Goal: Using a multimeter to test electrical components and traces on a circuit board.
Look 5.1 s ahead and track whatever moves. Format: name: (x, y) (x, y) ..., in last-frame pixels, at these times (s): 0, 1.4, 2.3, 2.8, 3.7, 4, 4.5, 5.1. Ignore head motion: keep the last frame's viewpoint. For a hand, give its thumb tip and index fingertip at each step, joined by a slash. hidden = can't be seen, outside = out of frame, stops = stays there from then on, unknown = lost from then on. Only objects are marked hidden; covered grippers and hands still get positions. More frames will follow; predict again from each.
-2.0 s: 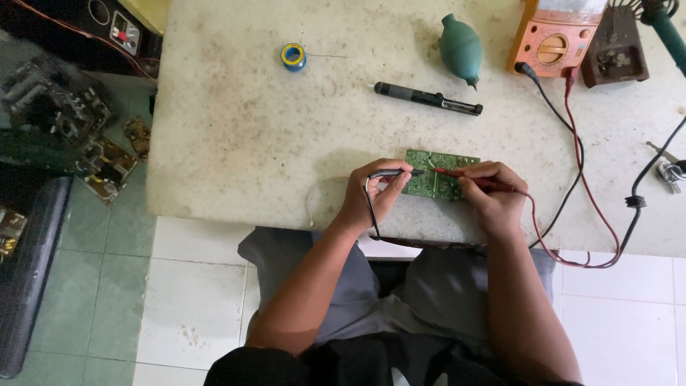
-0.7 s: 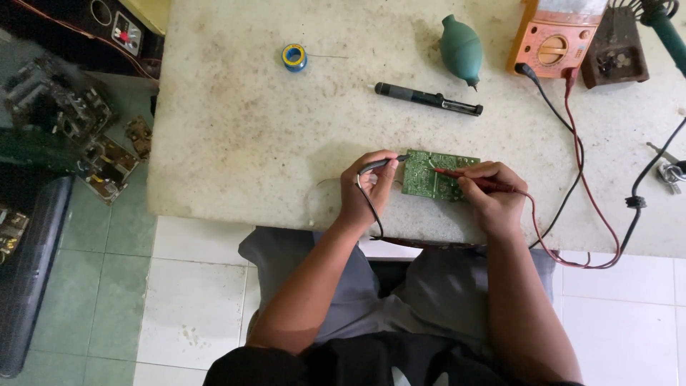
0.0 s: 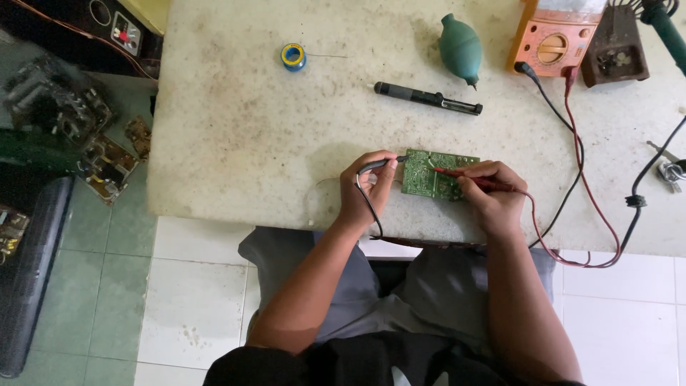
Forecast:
red multimeter probe: (473, 179) (479, 174) (476, 173) (476, 173) (479, 174) (477, 173) (476, 173) (512, 176)
right hand: (457, 179)/(467, 176) (465, 170)/(476, 172) (463, 170)/(474, 170) (463, 171)/(472, 172) (464, 170)/(477, 174) (464, 171)/(476, 173) (462, 170)/(473, 172) (500, 170)/(511, 171)

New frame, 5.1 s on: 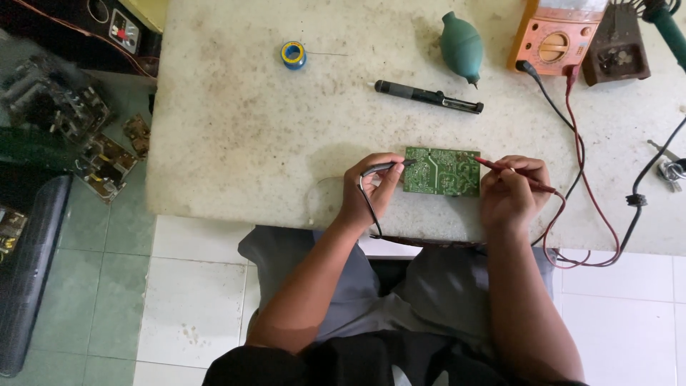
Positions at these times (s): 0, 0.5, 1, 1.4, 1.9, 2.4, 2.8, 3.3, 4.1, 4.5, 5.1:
black multimeter probe: (389, 165) (414, 167) stops
red multimeter probe: (513, 175) (514, 176) (517, 188) (522, 191) (522, 191) (503, 189) (500, 189) stops
left hand: (404, 165)/(405, 159) (426, 169)/(430, 162) (421, 166)/(422, 164) stops
right hand: (502, 169)/(513, 169) (500, 177)/(510, 175) (497, 186)/(511, 188) (506, 193)/(522, 195) (507, 193)/(521, 194) (487, 191)/(497, 191) (482, 190)/(491, 190) stops

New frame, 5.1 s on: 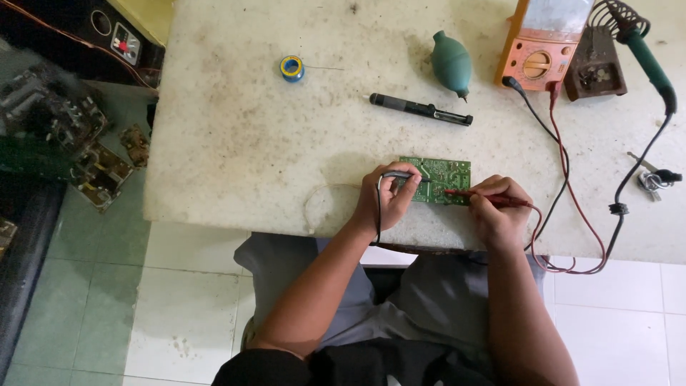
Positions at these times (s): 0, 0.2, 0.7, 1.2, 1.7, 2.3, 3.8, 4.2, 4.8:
red multimeter probe: (487, 197) (486, 197) (486, 197) (486, 197) (486, 197) (502, 199) stops
right hand: (469, 196)/(479, 199) (469, 196)/(478, 197) (470, 196)/(478, 198) (470, 196)/(478, 196) (470, 195)/(478, 196) (485, 196)/(497, 202) stops

